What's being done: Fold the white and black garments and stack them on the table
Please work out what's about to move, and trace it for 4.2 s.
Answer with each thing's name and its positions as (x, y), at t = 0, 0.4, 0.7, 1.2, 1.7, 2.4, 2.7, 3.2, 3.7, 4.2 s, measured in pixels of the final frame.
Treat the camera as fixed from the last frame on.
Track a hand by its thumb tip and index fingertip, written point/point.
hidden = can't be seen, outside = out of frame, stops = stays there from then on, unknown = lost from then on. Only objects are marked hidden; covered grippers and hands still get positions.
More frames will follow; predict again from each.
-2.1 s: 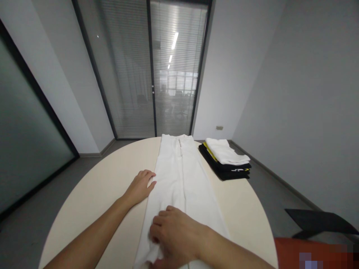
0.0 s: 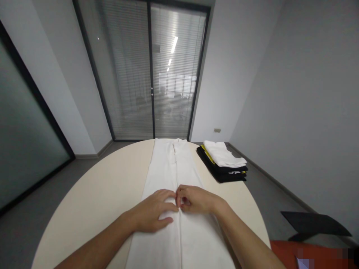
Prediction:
white garment: (175, 203) (175, 204) (176, 203) (177, 202) (176, 202) (175, 202) (172, 202) (172, 197) stops
left hand: (169, 219)/(179, 212) (166, 224)/(175, 223) (170, 228)/(179, 223) (173, 234)/(175, 206) (169, 234)/(174, 192) (164, 206)/(167, 186) (162, 195)/(161, 178) (160, 197)/(162, 183) (157, 204)/(160, 187) (155, 206)/(160, 190)
right hand: (185, 209)/(179, 210) (189, 212)/(180, 209) (188, 217)/(181, 214) (189, 218)/(181, 216) (185, 249)/(175, 242) (179, 214)/(174, 184) (174, 200)/(174, 179) (178, 192)/(179, 179) (174, 260)/(164, 251) (169, 260)/(170, 259)

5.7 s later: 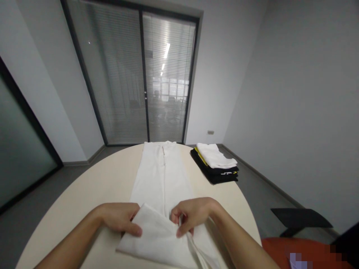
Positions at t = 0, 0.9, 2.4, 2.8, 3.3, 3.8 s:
white garment: (165, 205) (162, 211) (166, 214) (166, 221) stops
left hand: (141, 237)/(140, 238) (136, 233)/(133, 231) (143, 189)/(140, 193) (139, 219)/(130, 219) (146, 191)/(144, 193) (146, 190)/(145, 191)
right hand: (180, 245)/(177, 229) (177, 216)/(172, 211) (174, 186)/(167, 184) (180, 213)/(173, 209) (178, 185)/(180, 185) (186, 190)/(190, 189)

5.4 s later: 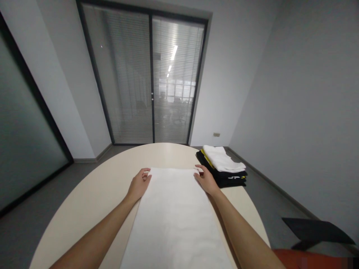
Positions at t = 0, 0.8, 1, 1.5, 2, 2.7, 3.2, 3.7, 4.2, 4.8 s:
white garment: (175, 217) (174, 212) (174, 208) (173, 191) (172, 191) (174, 182) (174, 179) (174, 179) (176, 181) (172, 204)
left hand: (151, 176)/(151, 171) (164, 192)/(162, 180) (163, 193)/(163, 183) (168, 190)/(165, 179) (175, 215)/(177, 193) (173, 216)/(177, 196) (171, 206)/(172, 189) (168, 211)/(172, 189) (172, 218)/(175, 192) (164, 202)/(168, 202)
right hand: (197, 174)/(196, 166) (182, 186)/(183, 175) (186, 183)/(186, 175) (176, 190)/(179, 177) (178, 190)/(177, 180) (186, 186)/(184, 177) (193, 184)/(192, 177) (200, 204)/(195, 189) (197, 189)/(203, 187) (195, 237)/(192, 235)

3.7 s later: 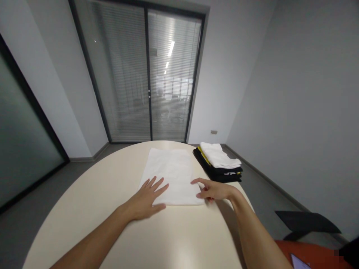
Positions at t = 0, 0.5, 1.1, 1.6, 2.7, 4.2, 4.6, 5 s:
white garment: (171, 176) (173, 177) (169, 200) (170, 202) (170, 211) (169, 197) stops
left hand: (165, 206)/(169, 185) (169, 213)/(172, 188) (161, 198)/(165, 197) (153, 184)/(153, 175) (144, 178)/(143, 172) (140, 166)/(140, 164) stops
right hand: (197, 199)/(192, 185) (194, 185)/(200, 182) (191, 230)/(188, 228) (193, 177)/(194, 176) (192, 173)/(196, 174) (198, 166)/(197, 165) (199, 167)/(196, 162) (191, 173)/(193, 162)

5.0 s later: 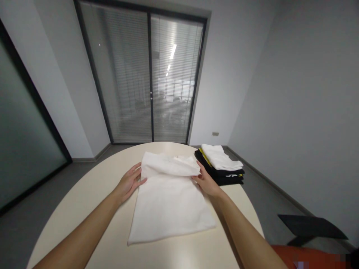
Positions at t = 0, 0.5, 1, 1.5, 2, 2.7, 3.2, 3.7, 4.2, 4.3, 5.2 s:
left hand: (143, 170)/(143, 164) (149, 176)/(146, 166) (147, 175)/(145, 167) (150, 173)/(148, 165) (151, 173)/(147, 162) (148, 173)/(146, 169) (152, 173)/(149, 166) (152, 176)/(147, 165) (149, 200)/(155, 180) (151, 199)/(157, 187) (152, 228)/(161, 216)
right hand: (192, 175)/(194, 164) (192, 174)/(195, 181) (197, 176)/(195, 176) (187, 168)/(190, 170) (192, 172)/(195, 172) (193, 181)/(190, 179) (192, 188)/(189, 185) (195, 187)/(192, 185) (198, 201)/(195, 197) (198, 200)/(194, 196) (185, 222)/(181, 213)

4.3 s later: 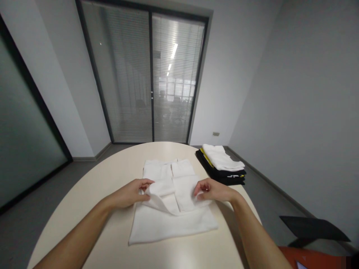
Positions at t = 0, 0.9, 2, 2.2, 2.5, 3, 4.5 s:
white garment: (171, 200) (171, 198) (171, 198) (172, 198) (172, 200) (172, 208) (169, 218)
left hand: (151, 199)/(157, 187) (152, 229)/(161, 216) (157, 239)/(162, 232) (167, 239)/(162, 234) (164, 208)/(169, 191) (160, 209)/(164, 192) (149, 169)/(147, 167)
right hand: (198, 200)/(195, 197) (186, 223)/(182, 214) (190, 237)/(183, 223) (191, 232)/(188, 223) (187, 217)/(184, 213) (193, 237)/(189, 227) (192, 173)/(193, 172)

